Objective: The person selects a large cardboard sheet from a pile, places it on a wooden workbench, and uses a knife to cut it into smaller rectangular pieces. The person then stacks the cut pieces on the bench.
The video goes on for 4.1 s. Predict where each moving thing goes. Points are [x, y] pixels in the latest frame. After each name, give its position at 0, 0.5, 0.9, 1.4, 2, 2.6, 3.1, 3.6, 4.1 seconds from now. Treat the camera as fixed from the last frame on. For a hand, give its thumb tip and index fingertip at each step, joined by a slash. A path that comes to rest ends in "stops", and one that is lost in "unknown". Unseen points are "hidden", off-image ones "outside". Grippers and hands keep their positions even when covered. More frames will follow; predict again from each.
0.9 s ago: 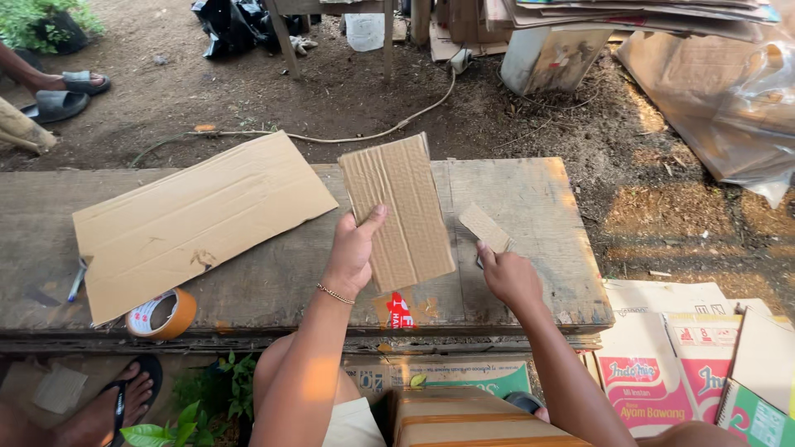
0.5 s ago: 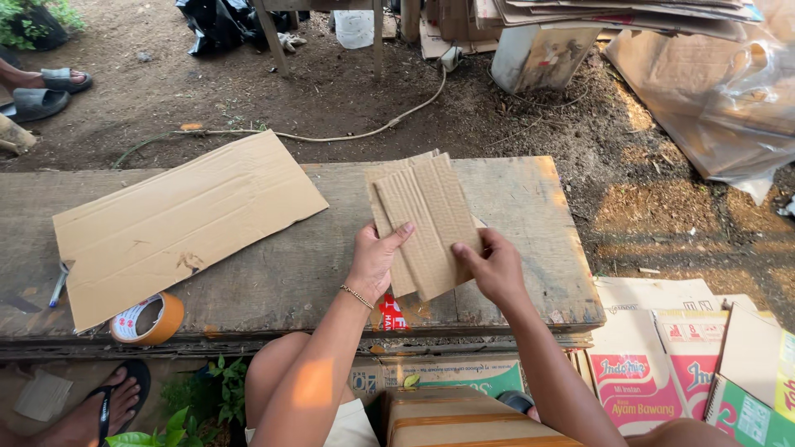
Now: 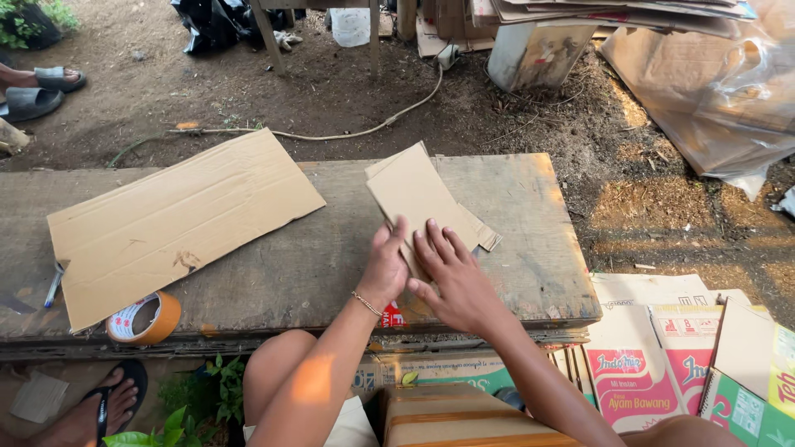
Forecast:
stack of small rectangular cardboard pieces: [421, 209] [434, 231] [436, 232] [399, 219] [456, 248] [460, 251] [427, 223] [441, 228] [475, 245]
left hand: [389, 219]/[413, 211] [412, 225]/[426, 223] [412, 222]/[423, 223] [345, 205]/[362, 200] [409, 230]/[409, 217] [407, 226]/[414, 237] [371, 211]/[385, 213] [392, 231]/[402, 241] [448, 262]/[457, 278]
right hand: [413, 282]/[419, 236] [463, 236]/[463, 237] [462, 235]/[459, 235] [480, 223]/[470, 236] [502, 241]/[500, 228] [505, 221]/[508, 229] [543, 205]/[504, 207] [480, 238]/[512, 189] [455, 262]/[502, 203]

